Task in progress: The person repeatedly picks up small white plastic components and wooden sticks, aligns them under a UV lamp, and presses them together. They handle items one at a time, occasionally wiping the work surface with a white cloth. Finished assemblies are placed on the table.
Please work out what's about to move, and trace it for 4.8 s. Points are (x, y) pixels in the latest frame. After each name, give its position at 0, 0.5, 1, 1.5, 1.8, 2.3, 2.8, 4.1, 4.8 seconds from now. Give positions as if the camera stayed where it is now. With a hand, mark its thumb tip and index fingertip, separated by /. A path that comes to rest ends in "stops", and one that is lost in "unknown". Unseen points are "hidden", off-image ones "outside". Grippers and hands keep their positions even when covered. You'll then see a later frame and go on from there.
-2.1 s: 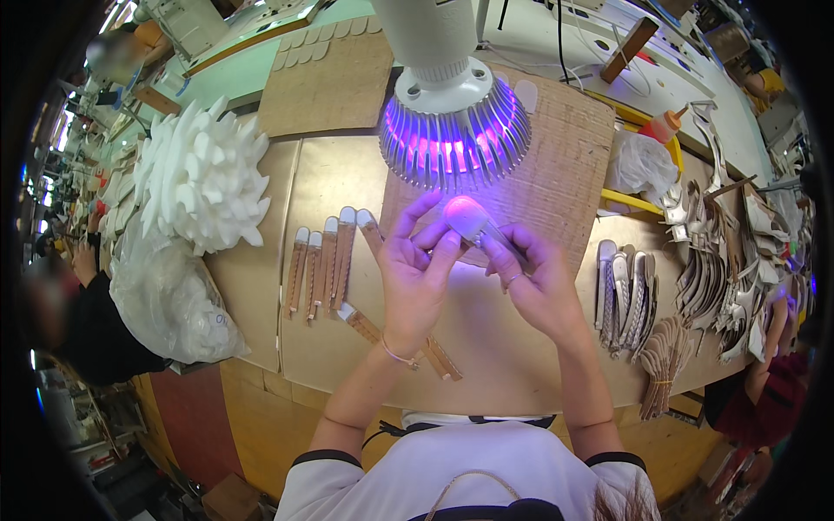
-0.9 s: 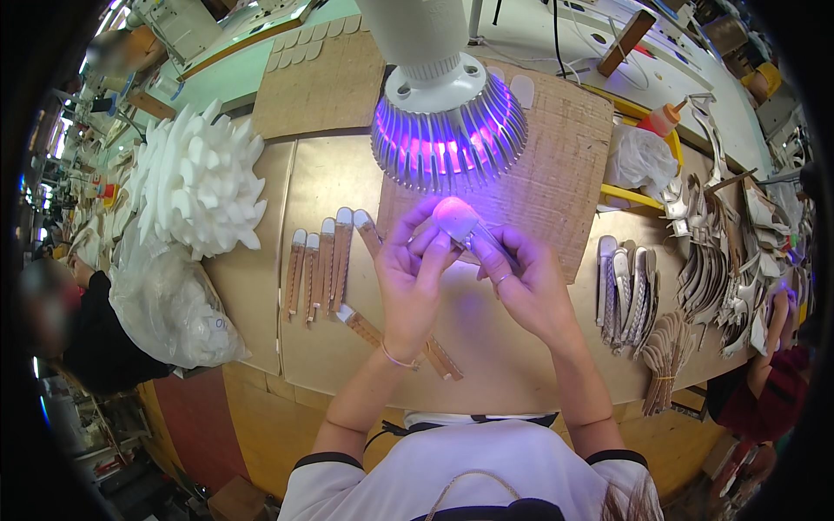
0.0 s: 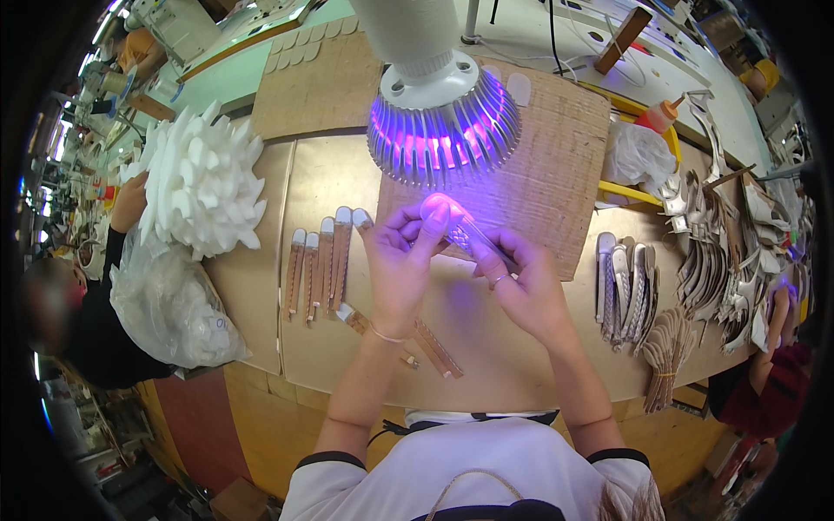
silver braided strap: (474, 240) (483, 242) (485, 249) (484, 254) (486, 255) (601, 279) (646, 296) hidden hidden
silver braided strap: (367, 234) (367, 234) (367, 234) (367, 234) (367, 234) (367, 234) (379, 271) (578, 321) (603, 405)
silver braided strap: (339, 258) (339, 258) (339, 258) (339, 258) (339, 258) (339, 258) (342, 240) (531, 219) (511, 328)
small white rounded tab: (439, 210) (446, 215) (452, 223) (459, 225) (465, 225) (592, 250) hidden hidden hidden
left hand: (443, 208)/(444, 207) (465, 221)/(460, 210) (471, 227)/(473, 221) (472, 225)/(482, 229) (471, 224)/(482, 223) (446, 270)/(452, 258) (381, 246)/(371, 232) (480, 258)/(484, 213) (533, 340)/(535, 303)
right hand: (478, 248)/(473, 248) (483, 253)/(478, 254) (487, 258)/(484, 265) (489, 261)/(484, 270) (489, 264)/(481, 270) (600, 291)/(596, 285) (645, 294)/(664, 275) (533, 300)/(522, 301) (537, 391)/(527, 403)

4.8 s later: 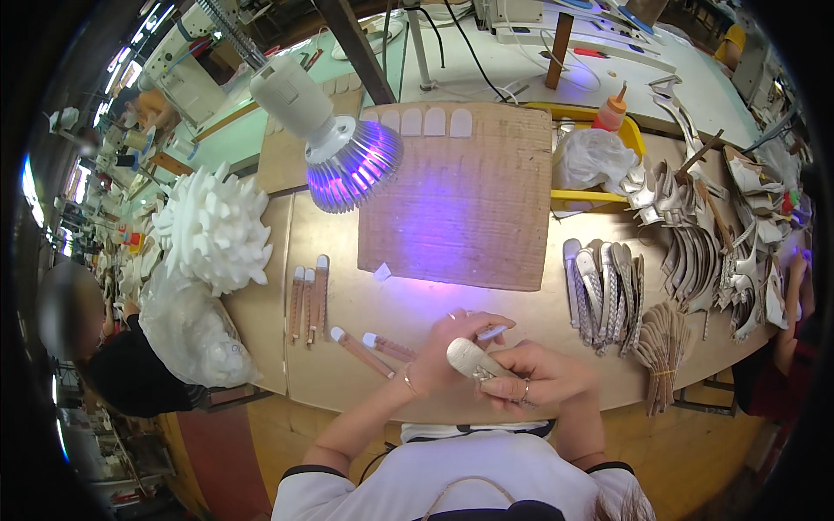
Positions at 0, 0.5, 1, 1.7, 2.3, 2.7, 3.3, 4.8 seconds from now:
silver braided strap: (493, 374) (544, 340) (516, 295) (492, 253) (424, 247) (434, 236) (430, 236) (426, 241)
small white rounded tab: (412, 122) (412, 122) (416, 128) (406, 234) (384, 235) hidden hidden hidden
left hand: (502, 348)/(498, 313) (470, 230)/(468, 211) (461, 119)/(450, 119) (400, 237)/(389, 214) (379, 230)/(385, 219) (382, 234)/(378, 216) (379, 235)/(374, 214) (383, 244)/(370, 219)
right hand: (492, 389)/(488, 403) (536, 345)/(522, 357) (504, 281)/(503, 282) (487, 263)/(487, 266) (419, 248)/(423, 255) (417, 236)/(421, 243) (411, 234)/(414, 238) (415, 239)/(414, 253)

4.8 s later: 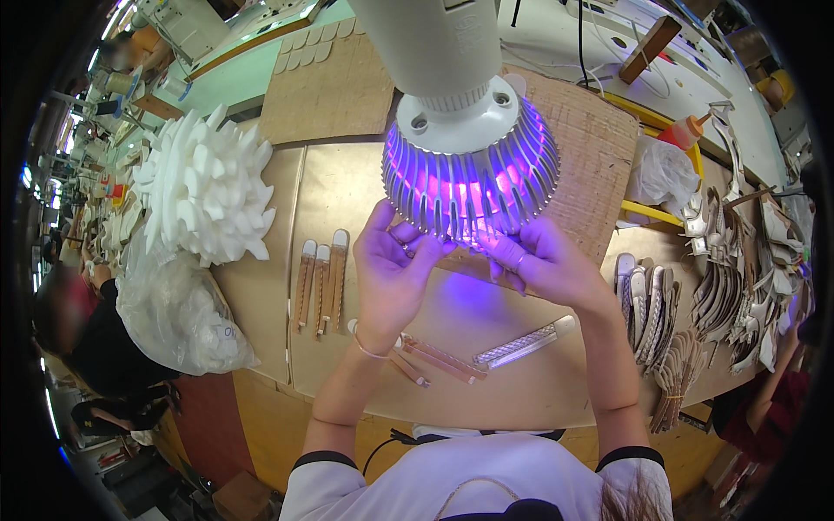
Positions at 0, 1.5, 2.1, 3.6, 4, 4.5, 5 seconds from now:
silver braided strap: (495, 244) (492, 244) (491, 246) (478, 247) (491, 248) (498, 287) (668, 339)
small white rounded tab: hidden hidden (459, 238) (460, 227) (472, 215) (478, 247) hidden
left hand: (438, 238)/(421, 202) (440, 236)/(409, 196) (438, 238)/(430, 203) (450, 216)/(467, 218) (463, 220)/(479, 212) (483, 247)/(494, 239) (530, 352)/(529, 325)
right hand: (483, 240)/(473, 252) (486, 249)/(490, 248) (487, 252)/(490, 254) (477, 248)/(470, 253) (494, 246)/(489, 262) (502, 292)/(495, 293) (687, 326)/(696, 315)

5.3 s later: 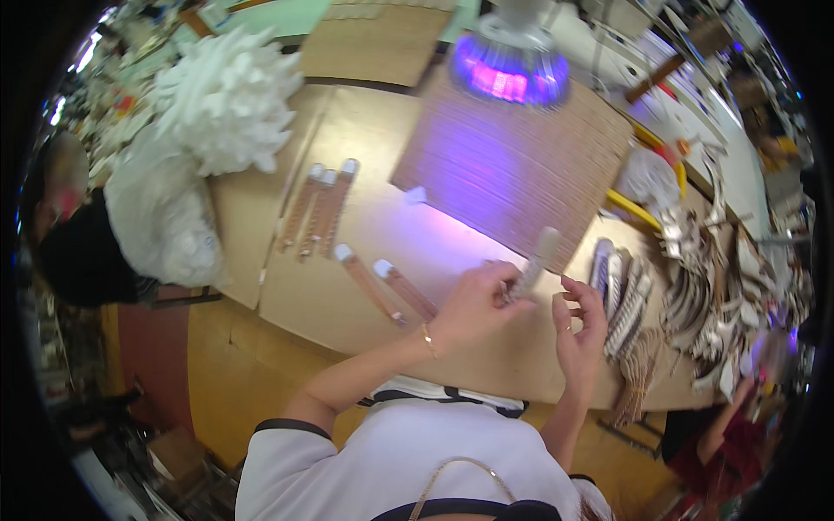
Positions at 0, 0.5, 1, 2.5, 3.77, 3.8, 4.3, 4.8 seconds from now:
silver braided strap: (532, 267) (564, 266) (538, 261) (510, 203) (503, 210) (503, 209) (506, 206) (503, 216)
small white rounded tab: hidden hidden (510, 74) (476, 184) (473, 194) (474, 194) (476, 182) (472, 193)
left hand: (524, 310)/(516, 288) (489, 189)/(486, 170) (526, 72)/(519, 66) (468, 185)/(449, 149) (459, 189)/(442, 161) (459, 189)/(442, 162) (466, 195)/(454, 159) (468, 210)/(457, 163)
right hand: (564, 298)/(567, 287) (565, 257)/(552, 255) (529, 260)/(530, 264) (507, 207)/(505, 210) (499, 212)/(497, 229) (499, 212)/(497, 229) (501, 207)/(494, 229) (499, 213)/(490, 232)

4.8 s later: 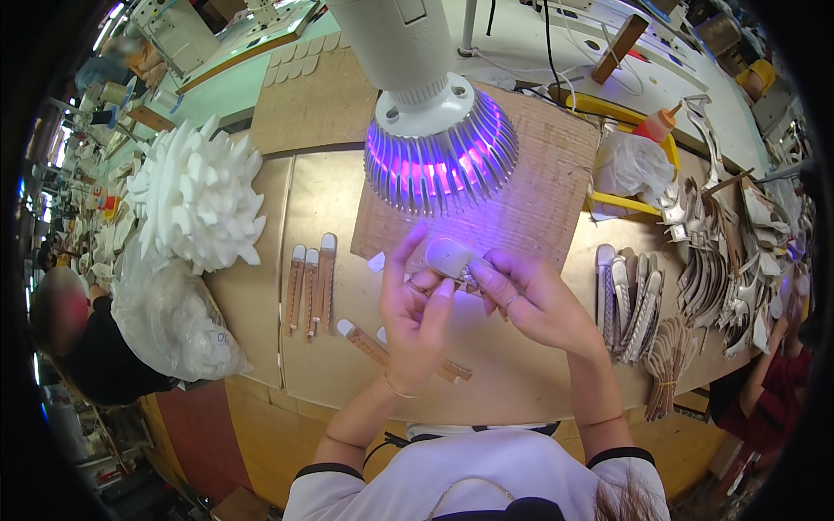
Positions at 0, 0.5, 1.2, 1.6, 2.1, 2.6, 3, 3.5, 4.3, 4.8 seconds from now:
silver braided strap: (482, 276) (474, 269) (484, 274) (491, 309) (669, 310) hidden hidden hidden hidden hidden
silver braided strap: (440, 363) (440, 363) (440, 363) (440, 363) (440, 363) (462, 344) (537, 310) (484, 305) (506, 279) (521, 291)
small white rounded tab: (447, 255) (438, 238) (462, 238) (473, 279) (676, 274) hidden hidden hidden hidden hidden
small white rounded tab: hidden hidden hidden hidden hidden hidden hidden (432, 102) (420, 118) (451, 229)
left hand: (446, 278)/(424, 228) (440, 241)/(448, 225) (464, 241)/(470, 230) (476, 273)/(478, 269) (394, 318)/(385, 299) (436, 340)/(440, 332) (461, 242)/(466, 210) (425, 106)/(431, 85) (409, 116)/(407, 110) (447, 235)/(434, 202)
right hand: (478, 272)/(476, 285) (477, 290)/(475, 291) (487, 289)/(480, 294) (490, 321)/(487, 324) (663, 320)/(666, 309) (499, 350)/(505, 311) (522, 311)/(513, 299) (477, 301)/(479, 298) (499, 276)/(499, 277) (518, 289)/(513, 296)

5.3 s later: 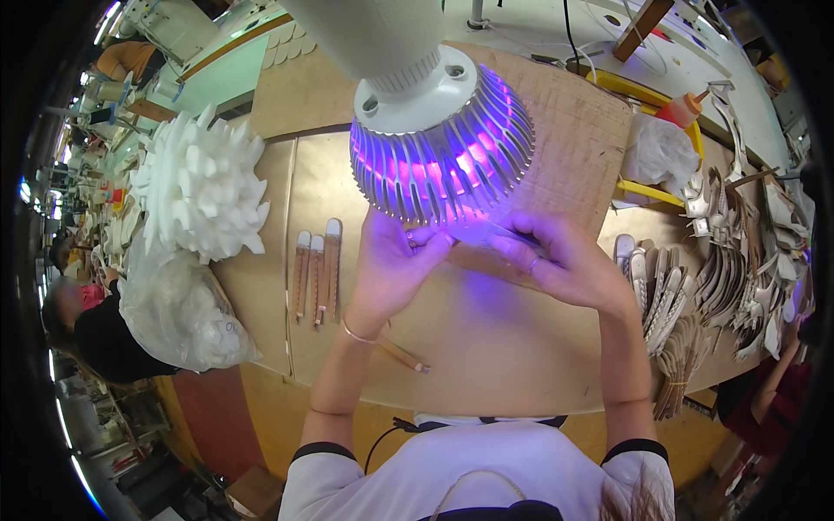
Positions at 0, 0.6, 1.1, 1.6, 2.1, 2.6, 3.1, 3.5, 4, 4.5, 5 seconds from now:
silver braided strap: (506, 237) (495, 237) (486, 243) (484, 256) (480, 248) (478, 249) (478, 246) (478, 247) (479, 248) (473, 252) (466, 258)
small white rounded tab: (465, 232) (458, 231) (453, 230) (450, 229) (444, 228) (443, 228) (443, 227) (443, 228) (442, 229) (439, 231) (430, 234)
left hand: (449, 228)/(433, 196) (434, 231)/(412, 197) (436, 232)/(406, 193) (432, 238)/(403, 201) (430, 239)/(395, 198) (433, 238)/(396, 201) (433, 239)/(398, 201) (432, 239)/(398, 200) (423, 237)/(396, 201) (411, 242)/(392, 203) (439, 238)/(455, 211)
right hand: (497, 245)/(498, 245) (475, 244)/(470, 246) (475, 247)/(470, 251) (475, 261)/(462, 260) (470, 253)/(463, 257) (472, 249)/(464, 256) unknown

